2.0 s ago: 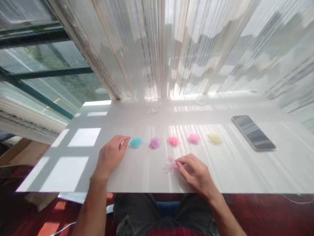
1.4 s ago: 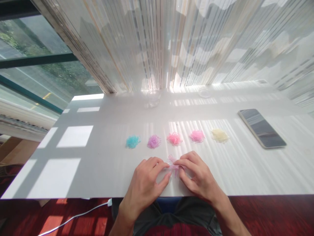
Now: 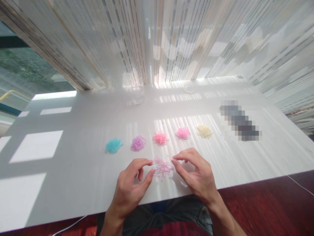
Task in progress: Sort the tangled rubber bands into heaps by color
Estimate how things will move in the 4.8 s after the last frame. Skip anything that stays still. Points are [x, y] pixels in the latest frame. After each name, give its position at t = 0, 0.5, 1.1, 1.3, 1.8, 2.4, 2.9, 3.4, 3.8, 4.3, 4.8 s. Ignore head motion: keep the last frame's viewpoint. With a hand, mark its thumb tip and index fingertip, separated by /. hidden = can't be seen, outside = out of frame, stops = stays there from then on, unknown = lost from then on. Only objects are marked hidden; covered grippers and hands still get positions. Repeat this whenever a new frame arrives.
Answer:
coral pink rubber band: hidden [184, 137] [165, 139] [163, 137] hidden hidden hidden hidden hidden hidden hidden
left hand: [151, 169]/[151, 163] [152, 168]/[154, 163] [152, 168]/[155, 165] [153, 168]/[155, 165] [152, 168]/[155, 164] [156, 161]/[159, 158] [156, 164]/[159, 163] [160, 168]/[164, 167] [159, 168]/[164, 169] [158, 167]/[161, 164] [157, 167]/[159, 162]
right hand: [175, 160]/[174, 159] [190, 140]/[189, 142] [168, 139]/[168, 141] [167, 136]/[166, 139] [173, 159]/[170, 157] [167, 166]/[166, 164] [169, 166]/[167, 167] [168, 168]/[165, 169] [168, 168]/[164, 168] [167, 168]/[165, 169] [167, 169]/[164, 166]

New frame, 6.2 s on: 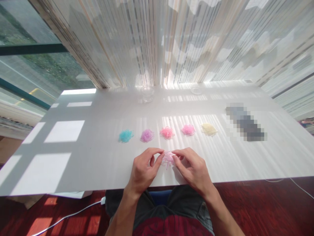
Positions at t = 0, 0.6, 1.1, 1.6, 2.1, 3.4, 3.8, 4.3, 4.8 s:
left hand: [161, 156]/[162, 153] [140, 135]/[140, 133] [141, 143]/[143, 138] [161, 156]/[163, 155] [160, 156]/[162, 156] [161, 162]/[164, 161] [162, 163]/[164, 159] [161, 161]/[162, 157] [152, 164]/[155, 160]
right hand: [174, 158]/[172, 155] [174, 157]/[171, 158] [175, 157]/[172, 157] [170, 160]/[167, 157] [172, 158]/[170, 157] [173, 161]/[170, 162] [190, 150]/[188, 152] [220, 133]/[219, 133] [213, 142]/[209, 141]

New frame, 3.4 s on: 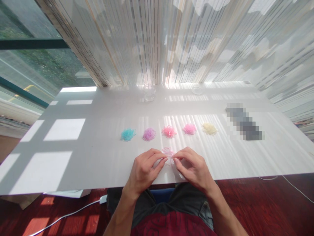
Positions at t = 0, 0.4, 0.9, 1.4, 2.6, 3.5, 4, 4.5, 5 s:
left hand: [164, 160]/[167, 159] [165, 161]/[167, 157] [164, 159]/[165, 156] [155, 162]/[157, 158] [141, 159]/[143, 160] [163, 156]/[165, 154] [162, 157]/[165, 156] [162, 157]/[165, 157] [161, 156]/[164, 154]
right hand: [176, 159]/[173, 160] [193, 148]/[191, 150] [220, 132]/[219, 133] [215, 141]/[211, 140] [166, 160]/[160, 157] [173, 155]/[169, 154] [171, 157]/[168, 154] [170, 157]/[169, 157] [226, 132]/[223, 134]

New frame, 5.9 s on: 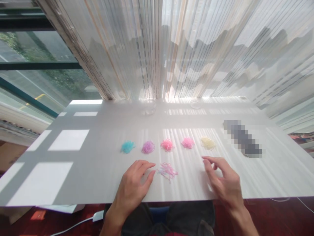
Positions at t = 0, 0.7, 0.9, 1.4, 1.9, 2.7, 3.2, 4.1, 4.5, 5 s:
left hand: [152, 172]/[156, 168] [151, 170]/[154, 172] [150, 171]/[153, 171] [163, 176]/[164, 172] [168, 167]/[168, 165] [166, 138]/[168, 138] [166, 137]/[167, 137] [162, 172]/[165, 169] [162, 172]/[165, 169] [167, 172]/[171, 171]
right hand: [207, 162]/[204, 158] [173, 173]/[167, 167] [169, 175]/[165, 167] [172, 174]/[168, 174] [176, 169]/[173, 169] [186, 157]/[182, 158] [184, 158]/[181, 159] [176, 176]/[175, 177] [177, 173]/[175, 175] [177, 172]/[175, 169]

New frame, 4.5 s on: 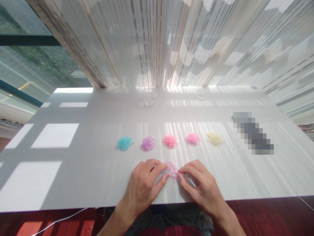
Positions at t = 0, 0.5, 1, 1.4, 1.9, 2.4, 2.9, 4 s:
pale pink rubber band: hidden hidden [181, 171] [182, 173] [184, 169] [191, 159] [190, 157] hidden
left hand: [164, 172]/[167, 168] [171, 173]/[175, 172] [176, 173]/[180, 172] [178, 172]/[181, 172] [180, 168]/[184, 167] [182, 159]/[187, 156] [181, 159]/[187, 153] [165, 162]/[170, 159]
right hand: [181, 173]/[180, 175] [183, 173]/[180, 171] [185, 172]/[183, 171] [186, 173]/[185, 175] [188, 170]/[188, 168] [197, 161]/[196, 158] [198, 157]/[197, 159] [203, 155]/[200, 152]

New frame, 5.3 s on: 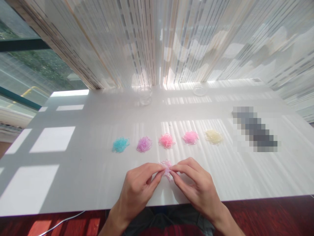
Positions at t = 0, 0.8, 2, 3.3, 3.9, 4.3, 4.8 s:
left hand: [161, 173]/[165, 171] [137, 142]/[139, 142] [137, 131]/[136, 134] [143, 133]/[147, 134] [142, 134]/[146, 133] [148, 138]/[152, 139] [150, 148]/[152, 143]
right hand: [175, 172]/[170, 170] [180, 166]/[177, 167] [179, 167]/[176, 168] stops

